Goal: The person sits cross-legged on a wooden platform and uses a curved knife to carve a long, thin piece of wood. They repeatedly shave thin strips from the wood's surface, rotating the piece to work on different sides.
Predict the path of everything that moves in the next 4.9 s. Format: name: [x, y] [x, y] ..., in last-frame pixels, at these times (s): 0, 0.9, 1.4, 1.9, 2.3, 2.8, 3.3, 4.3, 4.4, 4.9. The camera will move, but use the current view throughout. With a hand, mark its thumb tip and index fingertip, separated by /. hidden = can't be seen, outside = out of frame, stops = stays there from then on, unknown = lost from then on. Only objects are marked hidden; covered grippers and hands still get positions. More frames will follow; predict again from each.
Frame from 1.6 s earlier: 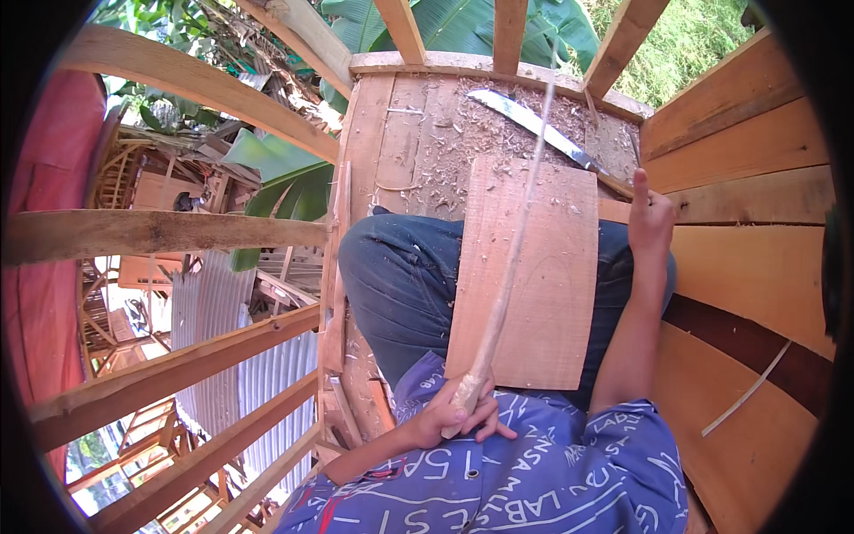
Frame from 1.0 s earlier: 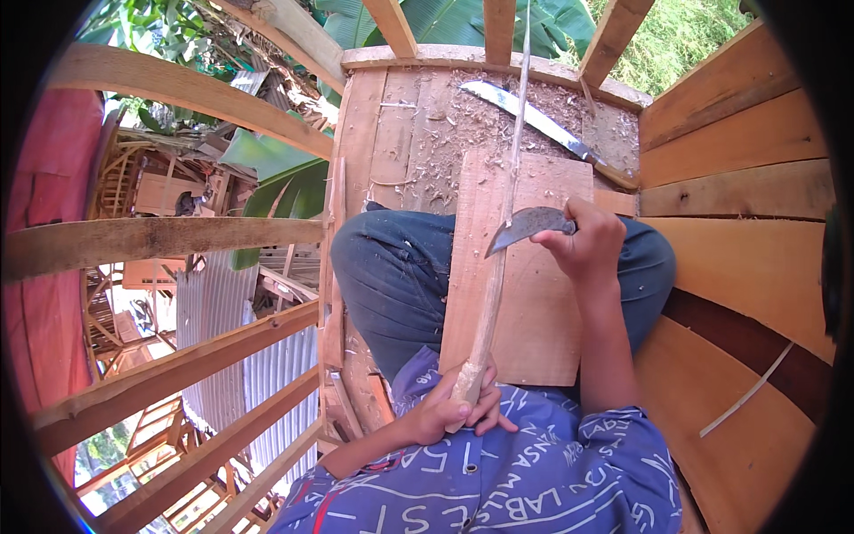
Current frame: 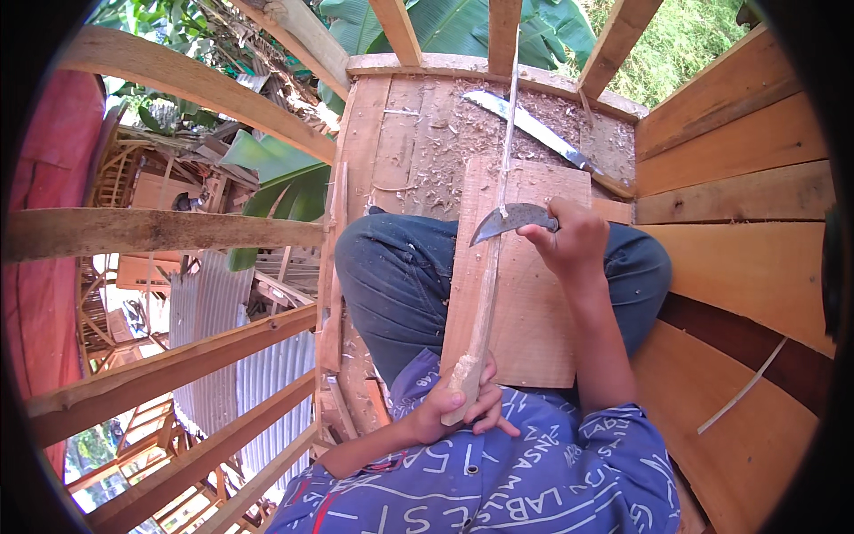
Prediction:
long thin carved wood piece: [496, 251] [500, 221] [517, 209] [519, 210] [511, 202] [512, 206] [514, 219] [536, 218] [539, 220] [524, 215]
curved carving knife: [524, 216] [534, 212] [525, 243] [498, 274] [557, 203] [645, 165] [530, 233] [531, 235] [483, 306] [485, 297]
left hand: [460, 399]/[486, 381] [395, 377]/[446, 374] [395, 386]/[442, 375] [388, 380]/[438, 374] [380, 372]/[433, 371] [385, 385]/[435, 377] [386, 383]/[434, 377] [396, 376]/[440, 375] [393, 377]/[436, 375] [387, 374]/[432, 372]
right hand: [510, 231]/[557, 225] [548, 270]/[561, 244] [565, 291]/[555, 276] [549, 298]/[534, 284] [564, 261]/[570, 237] [613, 255]/[603, 234] [553, 302]/[544, 277] [549, 306]/[542, 278] [536, 316]/[527, 285] [544, 288]/[533, 262]

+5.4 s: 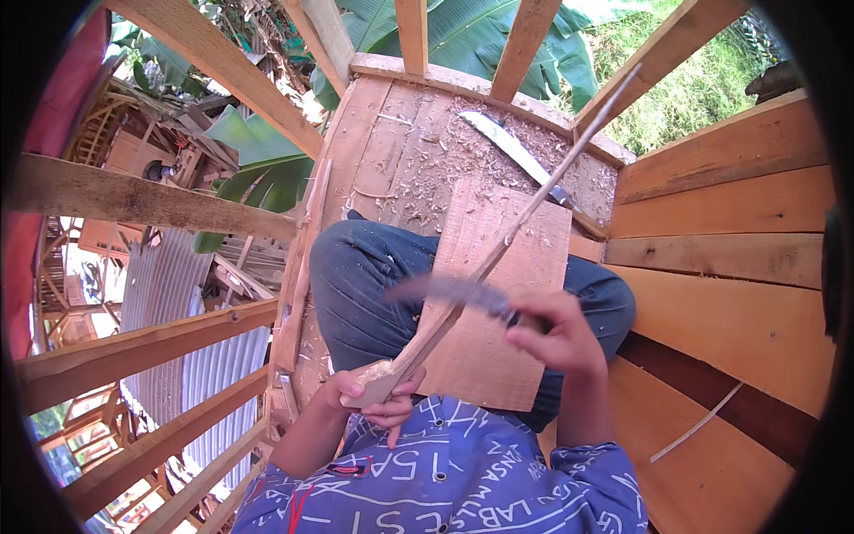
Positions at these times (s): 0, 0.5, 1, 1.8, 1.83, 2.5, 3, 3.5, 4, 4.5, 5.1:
long thin carved wood piece: [503, 246] [489, 242] [496, 241] [493, 235] [492, 236] [493, 233] [466, 229] [466, 229] [478, 240] [471, 241] [487, 244]
curved carving knife: [474, 294] [507, 241] [516, 236] [467, 299] [467, 297] [474, 284] [568, 206] [450, 319] [448, 304] [634, 215] [520, 236]
left hand: [351, 383]/[395, 386] [344, 383]/[389, 390] [347, 375]/[396, 393] [340, 383]/[385, 389] [337, 383]/[384, 388] [338, 381]/[385, 388] [331, 373]/[379, 394] [313, 385]/[361, 393] [325, 386]/[372, 394] [321, 384]/[367, 393] [328, 387]/[376, 397]
right hand: [519, 316]/[510, 291] [511, 315]/[506, 296] [519, 284]/[536, 259] [514, 321]/[511, 299] [515, 320]/[512, 298] [526, 304]/[522, 285] [553, 274]/[572, 250] [511, 319]/[510, 294] [509, 308]/[508, 282] [596, 274]/[595, 256] [536, 297]/[534, 276]

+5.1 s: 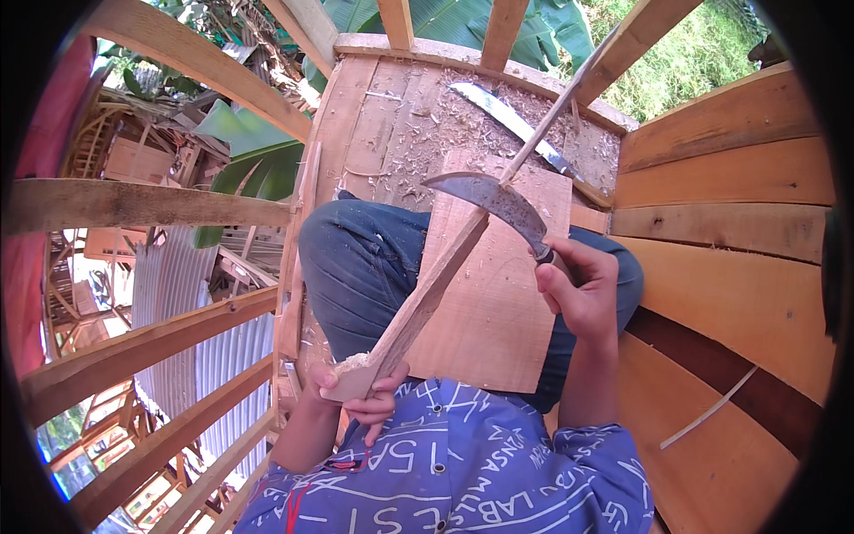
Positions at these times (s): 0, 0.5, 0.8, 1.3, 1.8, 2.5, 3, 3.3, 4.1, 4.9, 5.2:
long thin carved wood piece: [478, 219] [473, 227] [479, 230] [473, 231] [485, 231] [459, 241] [408, 227] [410, 210] [415, 206] [418, 202] [423, 205]
curved carving knife: [511, 208] [501, 217] [506, 226] [495, 246] [538, 209] [519, 235] [457, 273] [416, 285] [427, 247] [425, 212] [422, 244]
left hand: [319, 377]/[370, 384] [318, 379]/[368, 388] [318, 379]/[368, 390] [319, 378]/[369, 392] [314, 381]/[365, 390] [374, 384]/[375, 346] [363, 358]/[339, 328] [378, 344]/[350, 322] [394, 337]/[360, 322] [400, 334]/[364, 319] [403, 334]/[367, 323]
right hand: [531, 274]/[530, 251] [519, 288]/[518, 265] [516, 299]/[523, 267] [507, 307]/[510, 289] [544, 287]/[534, 278] [511, 302]/[519, 287] [469, 295]/[491, 298] [426, 300]/[464, 299] [428, 260]/[473, 252] [436, 224]/[484, 225] [437, 231]/[492, 231]

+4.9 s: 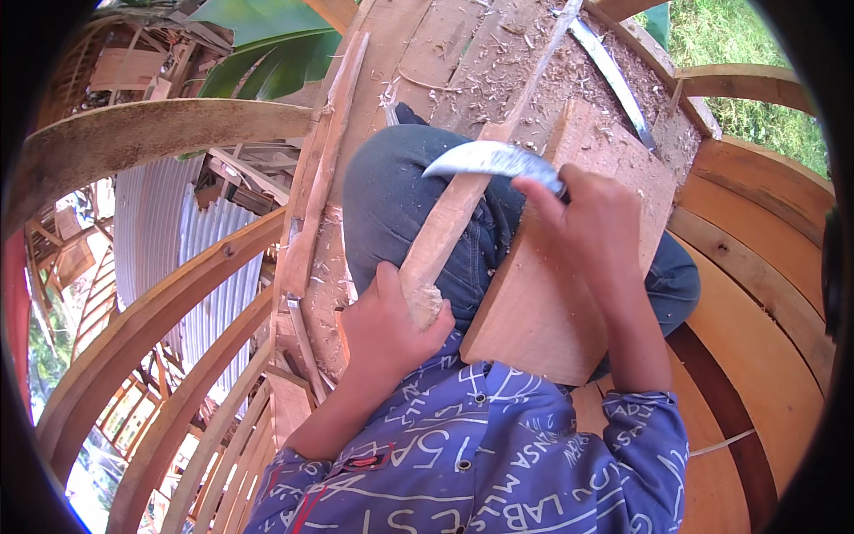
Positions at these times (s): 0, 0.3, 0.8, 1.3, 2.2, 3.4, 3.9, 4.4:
long thin carved wood piece: [495, 140] [498, 144] [484, 131] [595, 198] [592, 166] [622, 222] [639, 252] [648, 176]
curved carving knife: [511, 160] [500, 202] [549, 186] [602, 233] [563, 309] [569, 320] [639, 253] [566, 329]
left hand: [443, 307]/[398, 283] [446, 306]/[401, 287] [433, 319]/[399, 278] [523, 366]/[502, 307] [517, 391]/[502, 312] [544, 446]/[516, 393] [535, 455]/[527, 413] [537, 394]/[516, 312]
right hand: [531, 184]/[579, 198] [532, 195]/[586, 209] [554, 210]/[590, 228] [598, 258]/[639, 270] [556, 342]/[603, 319] [555, 362]/[607, 333] [653, 264]/[668, 285] [570, 350]/[618, 337]

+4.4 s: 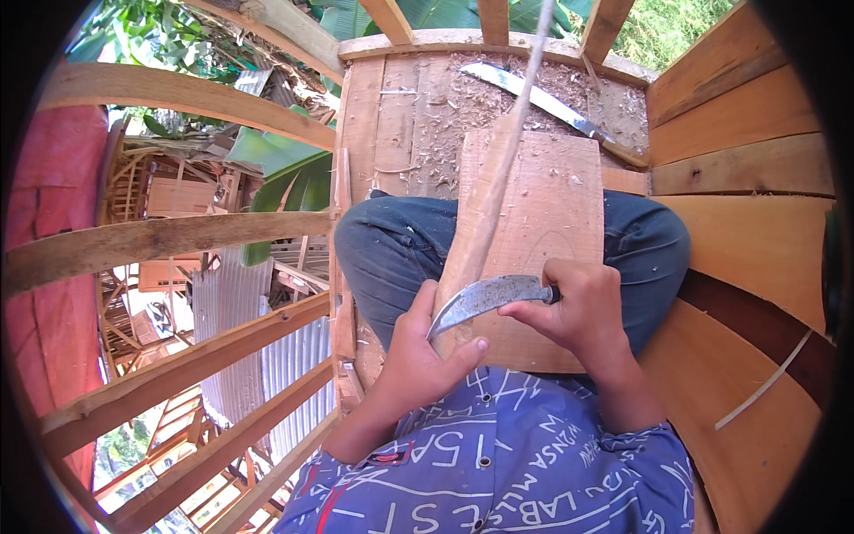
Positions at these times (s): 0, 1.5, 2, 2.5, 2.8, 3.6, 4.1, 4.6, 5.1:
long thin carved wood piece: [499, 160] [541, 201] [491, 173] [533, 172] [495, 165] [516, 169] [593, 235] [506, 140] [503, 151]
curved carving knife: [500, 291] [552, 209] [579, 203] [574, 210] [590, 212] [547, 256] [656, 134] [515, 265] [539, 240]
left hand: [484, 341]/[454, 289] [511, 367]/[485, 320] [483, 348]/[464, 311] [514, 360]/[486, 304] [510, 345]/[472, 297] [522, 350]/[487, 300] [526, 362]/[500, 320] [511, 318]/[470, 282] [524, 332]/[482, 294]
right hand: [503, 303]/[565, 288] [542, 232]/[596, 232] [587, 222]/[610, 238] [566, 220]/[612, 229] [579, 236]/[618, 247] [529, 277]/[597, 255] [626, 152]/[639, 194] [511, 279]/[566, 268] [522, 258]/[589, 240]

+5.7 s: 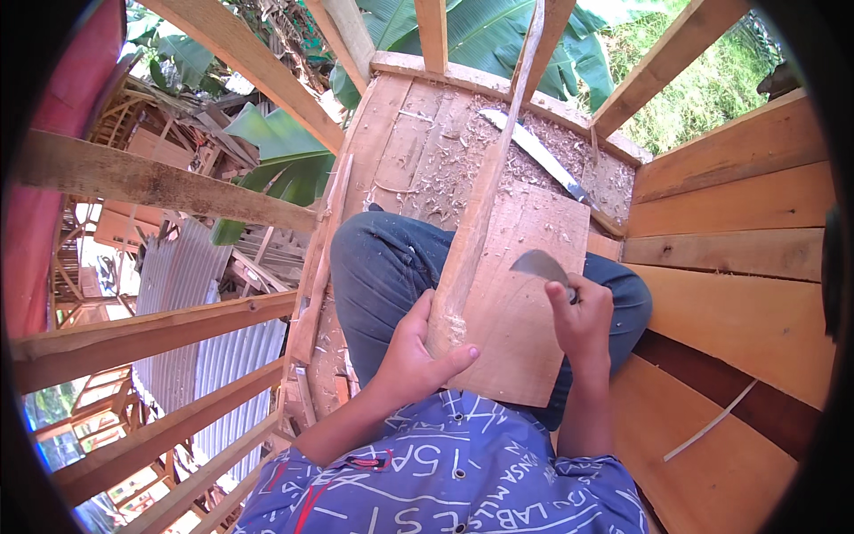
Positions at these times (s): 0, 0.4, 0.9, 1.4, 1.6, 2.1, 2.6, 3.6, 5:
long thin carved wood piece: [488, 180] [542, 222] [514, 216] [517, 212] [579, 277] [510, 226] [546, 259] [470, 194] [570, 215]
curved carving knife: [546, 267] [586, 197] [524, 274] [494, 327] [617, 205] [504, 300] [614, 191] [573, 243] [567, 274]
left hand: [474, 350]/[459, 295] [500, 405]/[491, 340] [496, 400]/[486, 353] [473, 384]/[479, 347] [505, 430]/[502, 385] [470, 395]/[479, 375] [468, 410]/[477, 396] [417, 354]/[460, 348] [523, 363]/[525, 358]
right hand: [537, 282]/[563, 297] [578, 227]/[601, 257] [518, 283]/[562, 289] [501, 332]/[549, 328] [606, 235]/[613, 266] [497, 319]/[554, 309] [610, 218]/[610, 262] [561, 258]/[577, 283] [518, 301]/[514, 284]

